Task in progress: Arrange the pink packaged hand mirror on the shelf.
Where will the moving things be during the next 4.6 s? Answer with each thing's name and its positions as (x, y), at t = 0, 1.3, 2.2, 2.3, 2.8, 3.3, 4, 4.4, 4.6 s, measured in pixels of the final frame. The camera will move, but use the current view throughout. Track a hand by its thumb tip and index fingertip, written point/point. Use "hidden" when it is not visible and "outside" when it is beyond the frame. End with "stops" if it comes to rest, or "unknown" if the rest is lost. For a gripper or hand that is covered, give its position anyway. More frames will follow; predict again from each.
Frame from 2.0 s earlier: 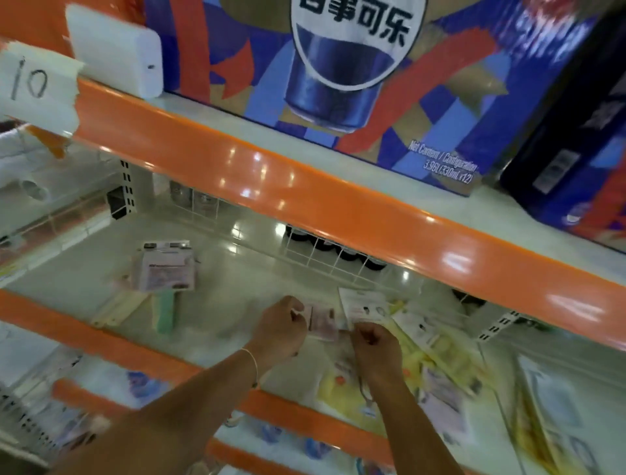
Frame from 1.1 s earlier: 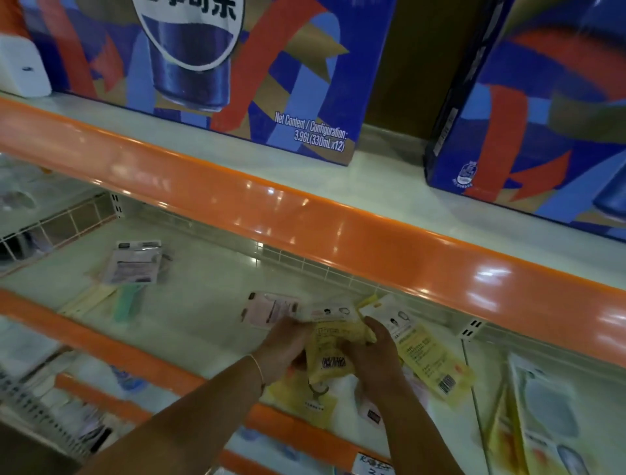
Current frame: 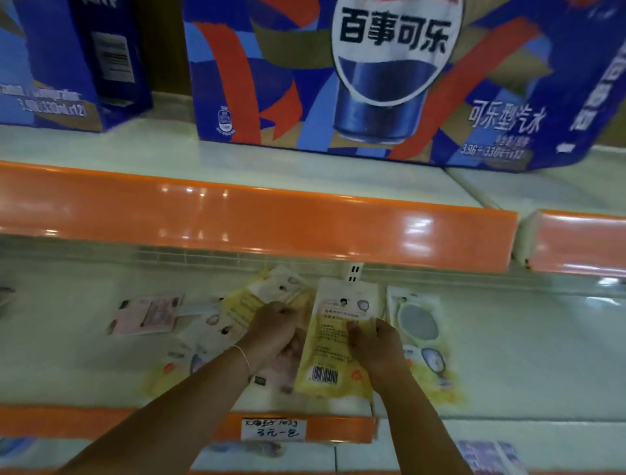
yellow packaged hand mirror: (337, 338) (420, 335) stops
pink packaged hand mirror with blue handle: (279, 370) (279, 370) (279, 372) (279, 377) (221, 365) (165, 318) (67, 327) outside outside
left hand: (297, 311)/(301, 321) (301, 321)/(306, 317) (257, 353)/(258, 358) (257, 354)/(253, 356) (212, 331)/(222, 327) (120, 297)/(133, 302) (21, 305)/(15, 290) outside outside
right hand: (352, 327)/(351, 327) (363, 309)/(370, 299) (287, 345)/(307, 333) (285, 345)/(307, 329) (277, 317)/(278, 313) (218, 314)/(210, 313) (36, 362)/(41, 359) outside outside

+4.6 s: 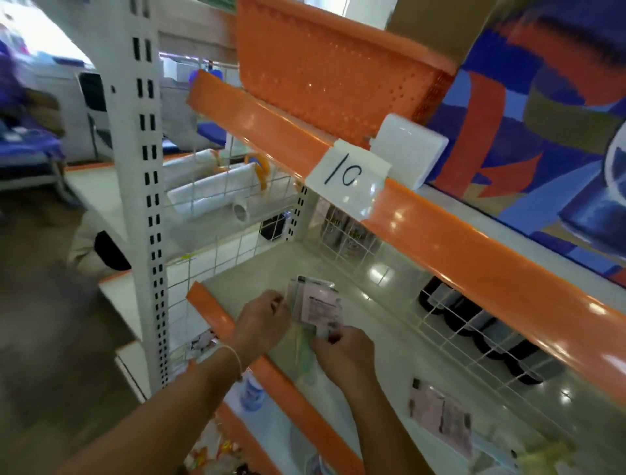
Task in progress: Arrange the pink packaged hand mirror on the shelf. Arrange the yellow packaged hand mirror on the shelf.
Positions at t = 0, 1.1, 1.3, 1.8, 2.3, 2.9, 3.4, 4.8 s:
pink packaged hand mirror with blue handle: (322, 307) (313, 305) (313, 305) (313, 305) (313, 305) (321, 302) (328, 299) (331, 320)
pink packaged hand mirror with blue handle: (442, 416) (442, 416) (443, 416) (467, 416) (392, 358) (312, 296) (302, 285) (336, 311)
left hand: (285, 300)/(287, 305) (413, 438)/(410, 412) (419, 442)/(411, 409) (425, 414)/(413, 385) (378, 357)/(384, 377) (295, 297)/(301, 311) (301, 290)/(294, 287) outside
right hand: (315, 336)/(326, 357) (459, 449)/(463, 428) (469, 457)/(465, 434) (479, 461)/outside (417, 416)/(416, 407) (327, 344)/(338, 365) (319, 330)/(323, 345) outside

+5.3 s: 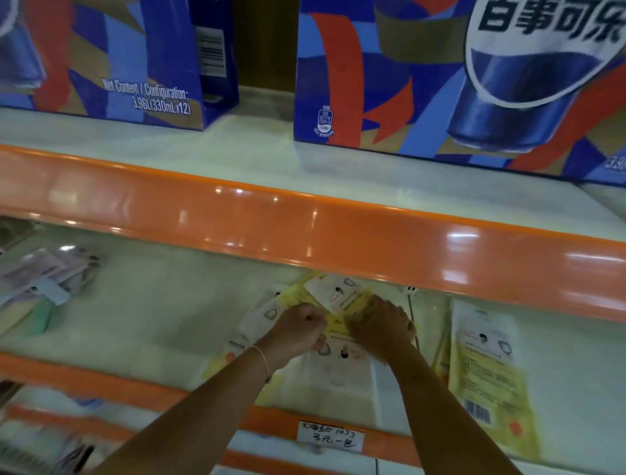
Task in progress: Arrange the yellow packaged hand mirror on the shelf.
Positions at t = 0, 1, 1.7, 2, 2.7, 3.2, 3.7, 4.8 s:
yellow packaged hand mirror: (352, 306) (291, 334) (375, 366) (460, 366) (478, 369) (496, 369) stops
yellow packaged hand mirror: (279, 307) (279, 307) (279, 307) (279, 307) (279, 307) (279, 307) (277, 313) (339, 340)
left hand: (324, 320)/(328, 319) (272, 317)/(277, 323) (354, 339)/(364, 340) (437, 356)/(437, 365) (411, 348)/(417, 347) (289, 306)/(298, 306) (246, 313)/(251, 305) (326, 310)/(332, 319)
right hand: (345, 315)/(372, 301) (319, 324)/(331, 316) (384, 362)/(390, 349) (477, 369)/(481, 350) (501, 358)/(508, 342) (371, 329)/(378, 314) (304, 330)/(320, 317) (363, 354)/(358, 355)

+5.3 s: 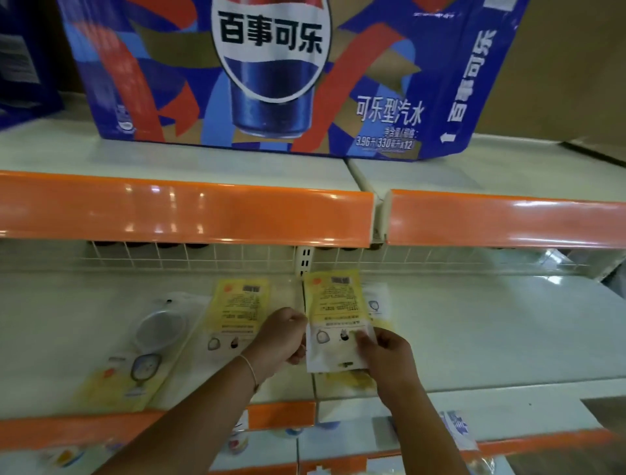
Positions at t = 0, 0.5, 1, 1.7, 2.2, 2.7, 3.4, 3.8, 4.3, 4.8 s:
yellow packaged hand mirror: (338, 321) (359, 324) (349, 325) (349, 325) (349, 325) (349, 325) hidden hidden hidden hidden
yellow packaged hand mirror: (231, 331) (231, 331) (231, 331) (222, 328) (230, 338) (243, 334) (363, 325) (358, 327) (365, 324) (365, 324)
left hand: (300, 320)/(309, 328) (310, 324)/(318, 323) (271, 317)/(278, 313) (165, 336)/(176, 338) (172, 332)/(179, 333) (231, 313)/(232, 323) (316, 313)/(320, 323) (316, 321)/(319, 331) (229, 303)/(236, 313) (109, 317)/(113, 304)
right hand: (358, 335)/(352, 337) (385, 333)/(385, 340) (347, 314)/(347, 308) (202, 340)/(257, 309) (237, 335)/(263, 318) (255, 323)/(248, 329) (376, 320)/(374, 323) (372, 323)/(384, 329) (307, 306)/(320, 293) (189, 331)/(212, 316)

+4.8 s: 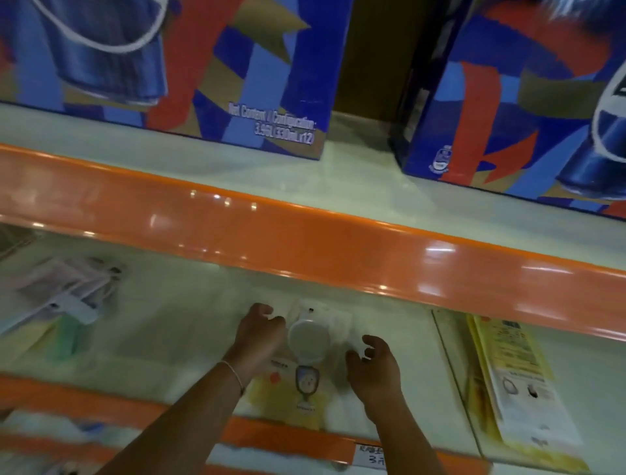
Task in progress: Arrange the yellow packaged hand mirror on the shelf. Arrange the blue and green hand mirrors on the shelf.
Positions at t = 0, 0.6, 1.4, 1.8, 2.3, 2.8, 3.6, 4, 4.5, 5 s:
yellow packaged hand mirror: (305, 362) (306, 366) (450, 398) (524, 389) (522, 389) (520, 390) hidden hidden hidden hidden
left hand: (277, 321)/(273, 307) (276, 325)/(273, 314) (423, 359)/(417, 370) (494, 349)/(494, 365) (490, 363)/(488, 369) (474, 374)/(474, 377) (172, 400)/(176, 382) outside outside (34, 284)/(33, 299)
right hand: (348, 350)/(362, 337) (327, 369)/(323, 351) (464, 390)/(462, 380) (533, 386)/(532, 381) (539, 385)/(543, 383) (539, 390)/(561, 369) (251, 393)/(257, 371) (109, 376)/(125, 349) (90, 308)/(110, 301) (93, 294)/(108, 303)

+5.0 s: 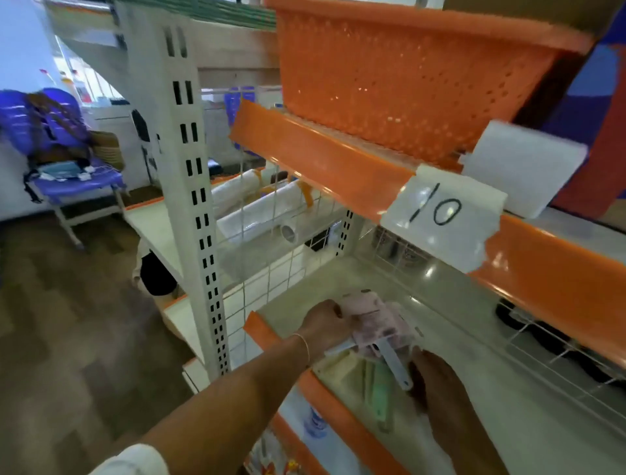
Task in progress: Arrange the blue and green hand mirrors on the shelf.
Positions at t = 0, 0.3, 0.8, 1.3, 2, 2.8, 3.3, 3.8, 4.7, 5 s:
pink packaged hand mirror with blue handle: (381, 333) (381, 333) (381, 333) (381, 333) (381, 333) (381, 333) (381, 333) (381, 333) (443, 369) (446, 369)
pink packaged hand mirror with blue handle: (362, 313) (389, 330) (417, 344) (409, 340) (332, 286) (345, 304) (335, 310) stops
left hand: (365, 317)/(354, 326) (388, 343)/(376, 342) (428, 358)/(399, 367) (406, 322)/(402, 334) (343, 290)/(336, 301) (350, 324)/(339, 299) (318, 315)/(321, 311) (319, 316)/(320, 312) (411, 392)/(406, 361) (396, 378)/(391, 359)
right hand: (405, 349)/(406, 359) (432, 368)/(440, 374) (440, 403)/(455, 411) (427, 373)/(430, 395) (323, 325)/(322, 321) (345, 351)/(356, 338) (324, 353)/(335, 325) (325, 362)/(330, 341) (449, 410)/(451, 398) (447, 423)/(449, 409)

